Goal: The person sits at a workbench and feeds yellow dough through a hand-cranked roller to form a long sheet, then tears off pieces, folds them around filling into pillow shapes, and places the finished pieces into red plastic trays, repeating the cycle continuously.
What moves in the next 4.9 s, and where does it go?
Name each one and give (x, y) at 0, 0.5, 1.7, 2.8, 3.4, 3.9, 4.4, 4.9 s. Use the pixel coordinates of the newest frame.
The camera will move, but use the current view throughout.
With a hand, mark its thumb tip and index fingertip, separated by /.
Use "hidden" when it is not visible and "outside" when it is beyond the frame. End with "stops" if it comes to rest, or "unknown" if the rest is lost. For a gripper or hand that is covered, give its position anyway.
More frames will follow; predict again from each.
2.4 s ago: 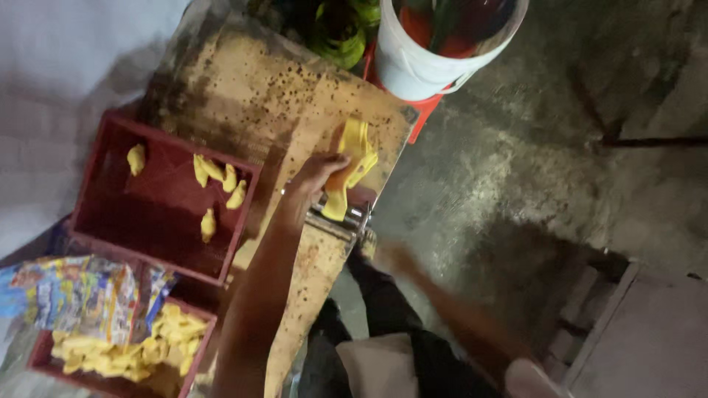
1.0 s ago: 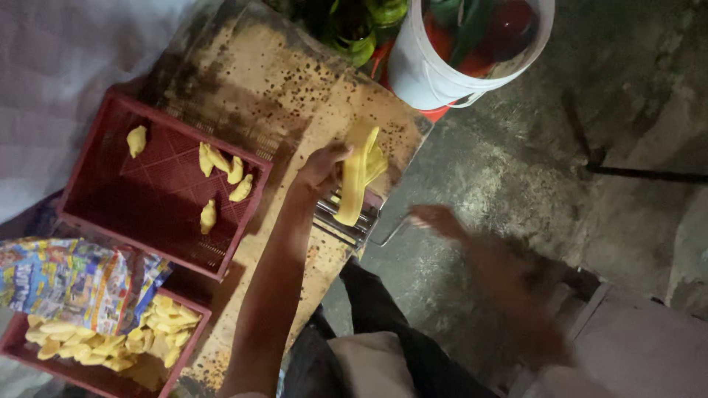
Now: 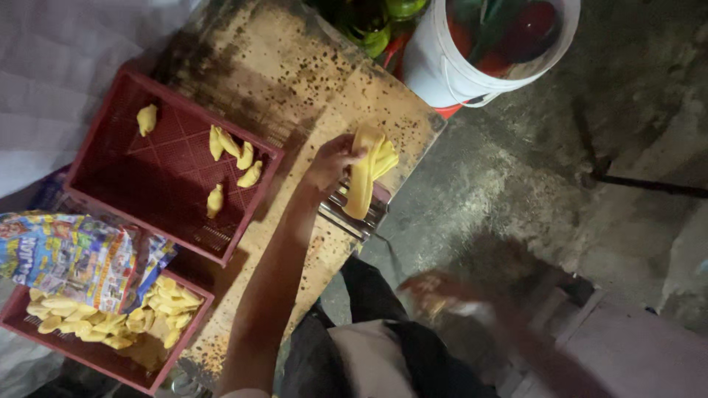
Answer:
long yellow dough sheet: (364, 171) (365, 175) (366, 179) (364, 178) (362, 178) (353, 208) (310, 281) (361, 184)
roller crank with yellow grip: (418, 292) (443, 219) (440, 218) (435, 285) (398, 236) (401, 244) stops
left hand: (365, 151)/(367, 141) (364, 169)/(365, 158) (359, 196)/(356, 183) (348, 213)/(343, 199) (355, 218)/(345, 196) (338, 257)/(338, 245) (247, 391)/(253, 368) (345, 226)/(335, 204)
right hand: (411, 287)/(401, 277) (428, 238)/(421, 227) (424, 240)/(417, 228) (414, 280)/(402, 268) (391, 230)/(386, 221) (401, 259)/(401, 245) (271, 362)/(268, 347) (387, 149)/(390, 140)

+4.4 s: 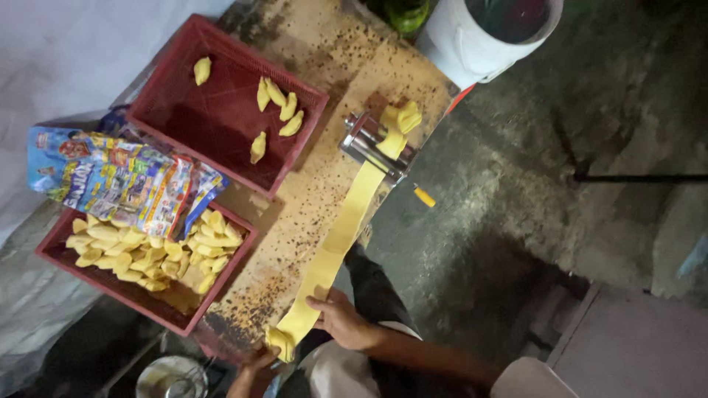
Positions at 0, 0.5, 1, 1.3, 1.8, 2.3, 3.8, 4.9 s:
long yellow dough sheet: (341, 234) (395, 128) (386, 136) (387, 141) (387, 146) (379, 169) (341, 192) (349, 198)
left hand: (276, 348)/(278, 332) (381, 168)/(370, 151) (375, 168)/(365, 160) (359, 169)/(357, 164) (377, 181)/(376, 176) (358, 238)/(357, 233) (303, 279)/(300, 271) (298, 295)/(305, 287)
right hand: (311, 299)/(305, 290) (420, 93)/(421, 90) (387, 150)/(389, 143) (379, 179)/(379, 174) (386, 159)/(388, 151) (375, 193)/(378, 181) (228, 262)/(216, 270) (309, 279)/(309, 263)

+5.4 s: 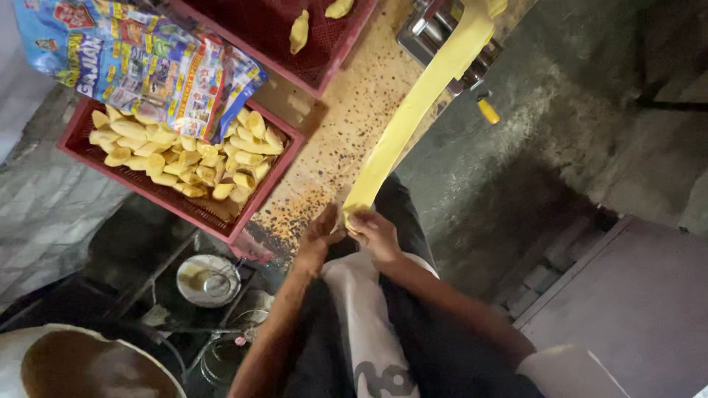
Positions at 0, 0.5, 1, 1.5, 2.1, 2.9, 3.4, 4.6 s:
long yellow dough sheet: (418, 105) (427, 111) (421, 114) (437, 96) (440, 75) (425, 81) (422, 80) (436, 72)
banana piece for dumpling: (354, 219) (363, 237) (364, 223) (357, 225) outside stops
banana piece for dumpling: hidden hidden hidden hidden hidden (230, 160) hidden (342, 127)
left hand: (342, 232)/(337, 205) (362, 231)/(357, 241) (360, 210)/(366, 202) (355, 202)/(361, 214) (415, 145)/(411, 130) (390, 162)/(382, 153) (386, 159)/(378, 149) (373, 159)/(374, 162)
right hand: (355, 220)/(353, 214) (366, 227)/(362, 226) (363, 207)/(353, 231) (374, 195)/(370, 198) (310, 183)/(310, 178) (266, 167)/(267, 158) (252, 164)/(253, 158) (368, 127)/(366, 113)

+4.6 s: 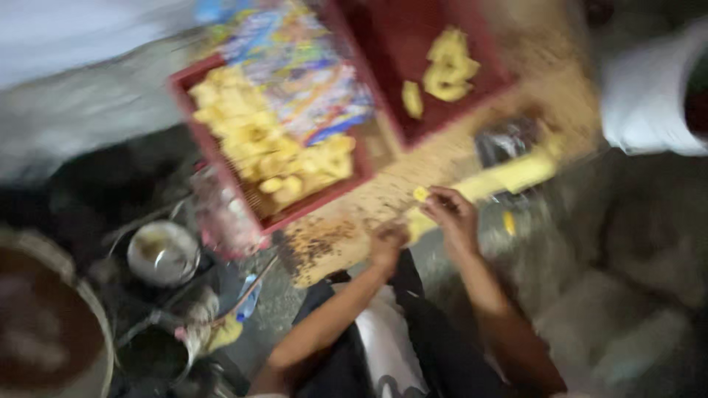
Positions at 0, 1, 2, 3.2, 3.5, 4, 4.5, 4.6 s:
long yellow dough sheet: (492, 182) (500, 179) (505, 174) (490, 181) (487, 180) (483, 179) stops
banana piece for dumpling: (421, 195) (422, 229) (428, 198) (412, 67) stops
banana piece for dumpling: hidden hidden hidden hidden hidden (424, 218) (408, 241) (408, 244)
left hand: (408, 222)/(407, 225) (435, 225)/(422, 229) (451, 201)/(445, 206) (434, 228)/(429, 214) (428, 229)/(427, 220) (391, 223)/(396, 222) (396, 236)/(397, 211) (400, 238)/(401, 216)
right hand: (429, 200)/(430, 187) (424, 231)/(420, 224) (449, 195)/(448, 191) (260, 192)/(249, 167) (250, 173)/(229, 158) (423, 228)/(430, 214) (404, 238)/(396, 231) (407, 240)/(396, 234)

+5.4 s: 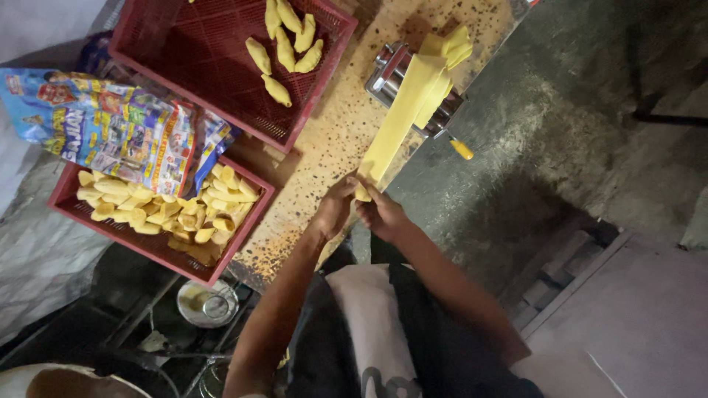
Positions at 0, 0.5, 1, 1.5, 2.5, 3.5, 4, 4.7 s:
long yellow dough sheet: (407, 108) (420, 103) (418, 92) (370, 145) (369, 169) (388, 195) (388, 186) (379, 159)
banana piece for dumpling: (362, 192) (351, 193) (274, 126) (177, 41) stops
banana piece for dumpling: hidden hidden hidden hidden (312, 275) (358, 308) (343, 296) hidden
left hand: (353, 182)/(362, 182) (353, 175)/(360, 178) (345, 142)/(362, 115) (331, 242)/(329, 225) (313, 282)/(314, 270) (349, 287)/(361, 301) (350, 272)/(349, 277) (358, 211)/(351, 185)
right hand: (369, 177)/(356, 190) (375, 155)/(370, 162) (464, 106)/(436, 114) (215, 229)/(207, 218) (319, 279)/(319, 274) (362, 297)/(358, 293) (345, 276)/(344, 271) (319, 277)/(325, 285)

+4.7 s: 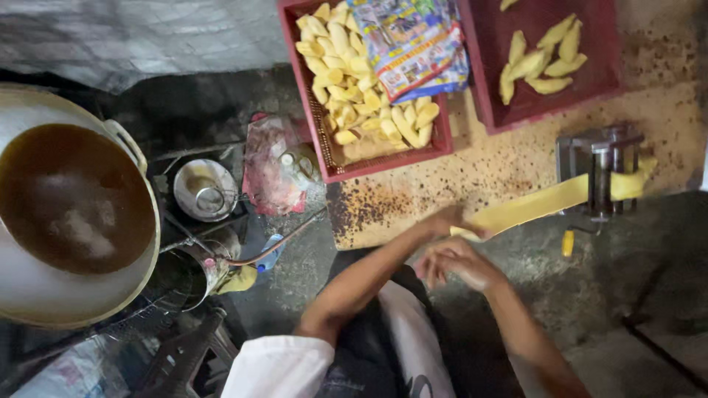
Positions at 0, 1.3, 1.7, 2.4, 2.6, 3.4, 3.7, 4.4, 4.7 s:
long yellow dough sheet: (542, 203) (538, 204) (532, 208) (550, 206) (549, 205) (570, 198) (572, 192) (562, 190) (561, 196)
banana piece for dumpling: hidden (436, 229) (433, 249) (454, 237) (453, 235) (538, 94) (585, 17) stops
banana piece for dumpling: hidden hidden hidden hidden hidden hidden hidden (419, 144) (521, 213)
left hand: (491, 227)/(489, 203) (415, 231)/(430, 229) (436, 245)/(428, 241) (465, 232)/(470, 228) (463, 231)/(458, 227) (559, 197)/(552, 181) (538, 214)/(530, 197) (507, 207)/(509, 201) (487, 209)/(492, 208)
right hand: (428, 253)/(418, 263) (422, 238)/(425, 232) (437, 254)/(429, 245) (460, 230)/(433, 236) (472, 222)/(452, 218) (497, 240)/(489, 258) (380, 137)/(375, 122) (418, 155)/(425, 136) (525, 220)/(534, 210)

